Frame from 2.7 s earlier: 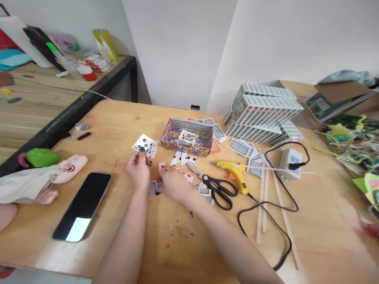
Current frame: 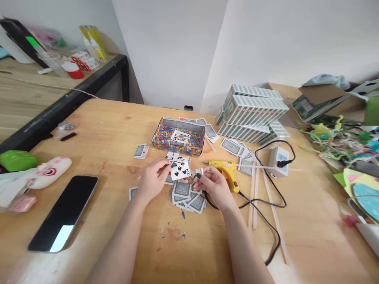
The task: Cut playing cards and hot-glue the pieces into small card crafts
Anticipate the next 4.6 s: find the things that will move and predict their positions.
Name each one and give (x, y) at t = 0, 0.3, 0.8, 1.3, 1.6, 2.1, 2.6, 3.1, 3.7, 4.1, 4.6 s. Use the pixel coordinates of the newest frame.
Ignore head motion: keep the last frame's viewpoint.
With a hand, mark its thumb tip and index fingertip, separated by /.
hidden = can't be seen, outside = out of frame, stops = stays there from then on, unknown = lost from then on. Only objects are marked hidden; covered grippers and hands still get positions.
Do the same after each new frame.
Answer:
black spade playing card: (181, 169) (183, 173) (185, 176) (187, 177) (188, 178) (188, 179) (189, 180) (187, 180) (186, 183) (186, 186) (185, 188)
left hand: (169, 167)/(172, 167) (173, 169)/(176, 168) (176, 171)/(181, 169) (179, 172)/(184, 170) (179, 171)/(185, 170) (179, 172)/(185, 171) (183, 177)/(188, 173) (187, 173)/(188, 171) (188, 177)/(189, 176) (189, 180)/(189, 179) (188, 180)/(189, 180)
right hand: (200, 176)/(202, 176) (199, 175)/(196, 173) (198, 175)/(198, 182) (198, 177)/(198, 184) (198, 176)/(199, 183) (199, 176)/(199, 182) (200, 176)/(200, 180) (197, 177)/(194, 179) stops

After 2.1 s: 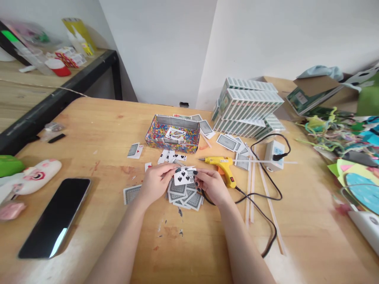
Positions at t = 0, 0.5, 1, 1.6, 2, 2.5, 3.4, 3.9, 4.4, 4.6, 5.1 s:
black spade playing card: (184, 177) (185, 178) (183, 178) (182, 181) (182, 184) (181, 186) (185, 178) (185, 180) (188, 180) (186, 180) (180, 174)
small red-printed card piece: (192, 170) (193, 172) (193, 172) (190, 173) hidden hidden (189, 164) (186, 168) (186, 168) (185, 168) (180, 163)
left hand: (174, 170)/(180, 169) (178, 175)/(183, 170) (182, 171)/(184, 169) (184, 175)/(185, 174) (185, 178)/(185, 177) (184, 178)/(184, 178) (184, 170)/(184, 169) (185, 175)/(183, 174) (184, 174)/(182, 176) (183, 174)/(181, 176) (179, 168)/(174, 168)
right hand: (195, 173)/(195, 180) (195, 173)/(195, 178) (193, 174)/(190, 177) (192, 175)/(190, 177) (192, 176)/(190, 178) (192, 177)/(190, 180) (191, 172)/(190, 175) (191, 175)/(188, 176) (192, 174)/(188, 174) (192, 173)/(189, 174) (193, 177)/(183, 171)

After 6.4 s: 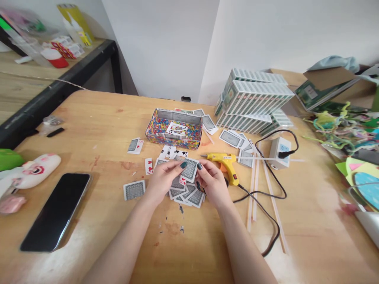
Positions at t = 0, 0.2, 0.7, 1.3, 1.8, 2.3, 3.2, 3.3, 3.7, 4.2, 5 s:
black spade playing card: (189, 170) (191, 171) (192, 168) (192, 166) (190, 166) (187, 169) (180, 162) stops
yellow hot glue gun: (226, 162) (226, 162) (226, 162) (226, 162) (226, 162) (226, 162) (224, 158) (224, 155) (217, 156) (214, 158) (213, 157)
left hand: (186, 166)/(188, 161) (189, 170)/(191, 162) (193, 176)/(193, 161) (188, 170)/(189, 160) (186, 168)/(187, 161) (182, 172)/(187, 166) (177, 166)/(173, 157) (176, 166)/(171, 158) (175, 164)/(169, 157) (178, 167)/(171, 157) (178, 165)/(171, 157)
right hand: (198, 167)/(194, 164) (199, 167)/(194, 157) (198, 166)/(194, 158) (198, 166)/(197, 159) (196, 166)/(198, 164) (195, 174)/(193, 172) (220, 164)/(234, 161) (220, 162)/(234, 160) (215, 164)/(230, 158) (209, 166)/(230, 151) (214, 165)/(227, 148)

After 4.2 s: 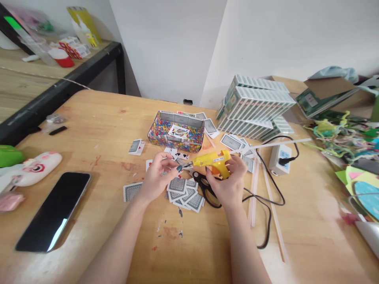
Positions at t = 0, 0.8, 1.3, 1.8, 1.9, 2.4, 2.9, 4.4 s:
black spade playing card: (182, 164) (182, 164) (182, 164) (183, 164) (183, 164) (183, 164) (168, 155) (173, 159)
small card piece with red heart: hidden hidden hidden hidden hidden hidden (177, 171) (194, 161)
yellow hot glue gun: (216, 162) (215, 161) (216, 161) (217, 160) (217, 161) (218, 161) (221, 162) (225, 162)
left hand: (179, 169)/(173, 160) (179, 168)/(172, 160) (179, 169)/(173, 160) (180, 169)/(172, 160) (180, 169)/(173, 160) (179, 168)/(172, 161) (164, 159)/(158, 154) (171, 168)/(167, 152)
right hand: (210, 170)/(231, 156) (215, 169)/(228, 153) (219, 171)/(228, 153) (221, 170)/(230, 153) (221, 170)/(230, 153) (223, 171)/(231, 152) (219, 167)/(230, 156) (196, 162)/(196, 162)

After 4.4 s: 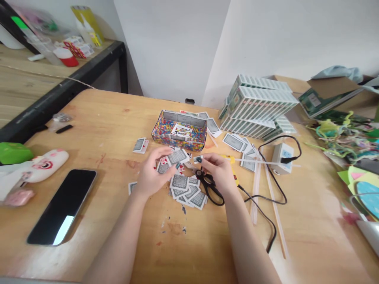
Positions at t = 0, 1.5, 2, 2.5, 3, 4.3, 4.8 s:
black spade playing card: (177, 157) (191, 167) (191, 168) (190, 167) (192, 169) (194, 175) (193, 174)
small red-printed card piece: (165, 161) (178, 167) (178, 168) (177, 167) (179, 170) (181, 173) hidden
small card piece with red heart: (197, 159) (211, 166) (211, 166) (209, 168) (208, 170) (207, 172) (203, 170)
left hand: (175, 166)/(171, 151) (186, 177)/(187, 159) (186, 177)/(188, 159) (185, 173)/(187, 156) (187, 176)/(188, 158) (189, 182)/(196, 169) (189, 172)/(191, 167)
right hand: (200, 161)/(199, 161) (213, 167)/(213, 167) (212, 166)/(210, 168) (210, 170)/(208, 175) (212, 169)/(213, 178) (209, 171)/(214, 181) (205, 169)/(206, 178)

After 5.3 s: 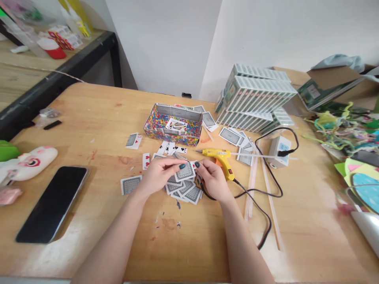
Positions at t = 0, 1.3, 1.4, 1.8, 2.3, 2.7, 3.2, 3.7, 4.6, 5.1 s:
black spade playing card: (185, 171) (185, 170) (185, 170) (184, 171) (183, 175) (184, 175) (184, 174) (189, 168) (191, 168) (193, 172)
small card piece with red heart: (195, 166) (190, 157) (190, 158) (188, 157) (185, 161) (186, 161) (187, 161) (189, 159) (193, 175) (198, 176)
left hand: (181, 167)/(188, 163) (182, 164)/(185, 160) (183, 165)/(185, 161) (182, 166)/(184, 160) (183, 168)/(181, 168) (184, 168)/(182, 170) (184, 168)/(184, 167) (184, 165)/(185, 162) (185, 169)/(190, 171) (187, 177)/(194, 178)
right hand: (196, 165)/(198, 174) (193, 166)/(192, 168) (193, 166)/(192, 167) (192, 167)/(191, 164) (190, 169)/(189, 169) (192, 169)/(191, 168) (191, 168)/(191, 168) (195, 166)/(195, 167) (196, 168)/(199, 171) (194, 169)/(197, 170)

